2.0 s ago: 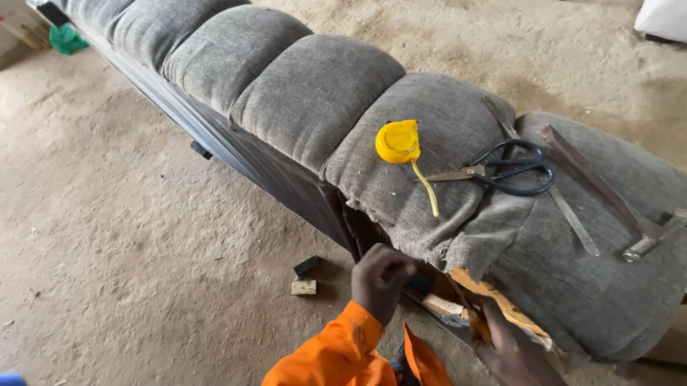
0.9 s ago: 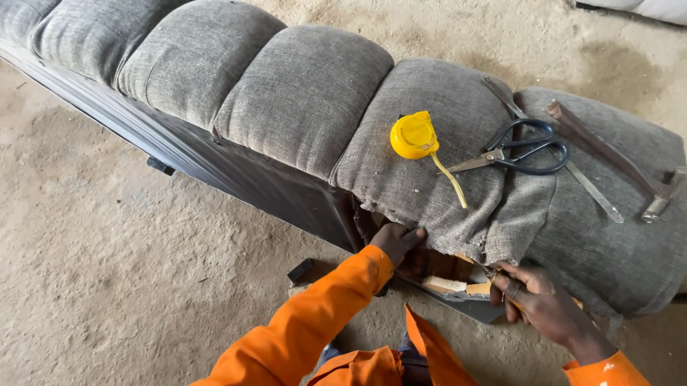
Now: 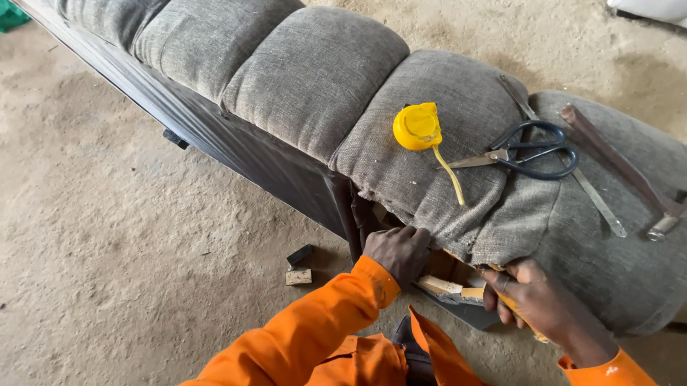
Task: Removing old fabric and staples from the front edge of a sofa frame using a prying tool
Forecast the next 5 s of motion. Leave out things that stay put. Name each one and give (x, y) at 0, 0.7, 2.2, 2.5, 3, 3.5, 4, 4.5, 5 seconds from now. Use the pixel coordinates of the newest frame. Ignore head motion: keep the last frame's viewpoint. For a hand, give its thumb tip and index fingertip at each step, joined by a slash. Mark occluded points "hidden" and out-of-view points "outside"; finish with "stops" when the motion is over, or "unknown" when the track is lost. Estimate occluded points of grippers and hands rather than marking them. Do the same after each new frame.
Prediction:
chisel with yellow-orange handle: (502, 294) (489, 233) (466, 268) (477, 270) (459, 252) (445, 244) (435, 211) (418, 245) (399, 252)
grey upholstery fabric: (467, 238) (459, 213) (452, 224) (457, 224) (456, 224) (452, 220) (428, 199) (444, 213) (444, 213)
left hand: (426, 246)/(420, 243) (377, 167)/(350, 148) (361, 155)/(344, 147) (359, 156)/(345, 148) (361, 157)/(345, 149) (362, 163)/(346, 148) (367, 176)/(346, 148) (364, 174)/(348, 146) (360, 176)/(345, 147)
right hand: (484, 272)/(489, 295) (490, 242)/(504, 240) (464, 274)/(462, 265) (473, 277)/(471, 266) (450, 257)/(459, 249) (440, 247)/(443, 238) (450, 207)/(449, 215) (418, 259)/(421, 258) (393, 267)/(397, 263)

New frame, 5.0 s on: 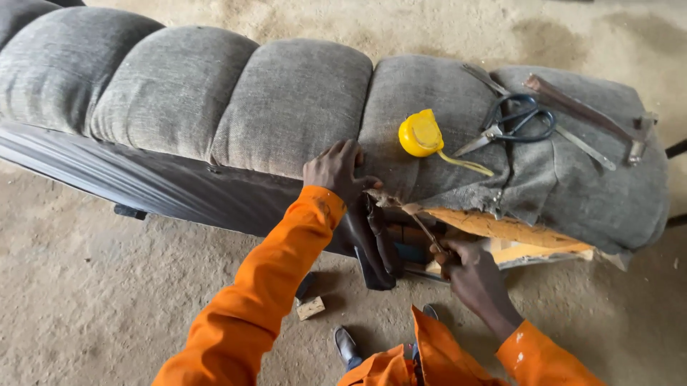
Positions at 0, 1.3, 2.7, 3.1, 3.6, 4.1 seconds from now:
chisel with yellow-orange handle: (438, 248) (431, 215) (462, 230) (456, 228) (458, 224) (463, 221)
left hand: (378, 190)/(356, 167) (377, 181)/(355, 166) (393, 186)/(363, 130) (391, 180)/(368, 127) (416, 215)/(419, 211) (421, 238)/(434, 227)
right hand: (440, 263)/(438, 258) (432, 235)/(433, 225) (470, 236)/(465, 224) (461, 232)/(458, 248) (464, 228)/(468, 219) (481, 221)/(489, 226)

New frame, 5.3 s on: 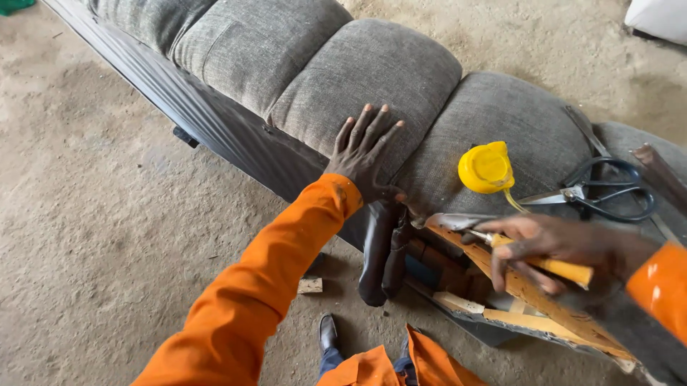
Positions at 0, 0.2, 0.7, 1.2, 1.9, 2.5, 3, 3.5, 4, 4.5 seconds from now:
chisel with yellow-orange handle: (526, 255) (519, 263) (460, 293) (484, 252) (449, 259) (420, 265) (557, 295) (448, 167) (452, 173) (437, 159)
grey upholstery fabric: (467, 220) (468, 222) (483, 240) (461, 226) (467, 232) (477, 256) (477, 256) (477, 256) (447, 249) (406, 221)
black dust cover fabric: (383, 255) (383, 255) (383, 255) (383, 255) (383, 255) (383, 255) (399, 286) (397, 271) (379, 294) (353, 282)
left hand: (404, 202)/(400, 122) (406, 200)/(400, 122) (406, 201)/(398, 123) (403, 199)/(398, 127) (405, 202)/(401, 127) (407, 199)/(402, 126) (400, 231)/(386, 207) (397, 222)/(387, 223) (410, 220)/(390, 231) (396, 219)/(373, 230)
right hand: (494, 252)/(473, 232) (485, 247)/(463, 259) (447, 282)/(450, 265) (478, 255)/(483, 249) (438, 214)/(455, 224) (414, 278)/(414, 247) (546, 334)/(550, 311) (459, 193)/(457, 165) (431, 208)/(447, 197) (426, 180)/(437, 187)

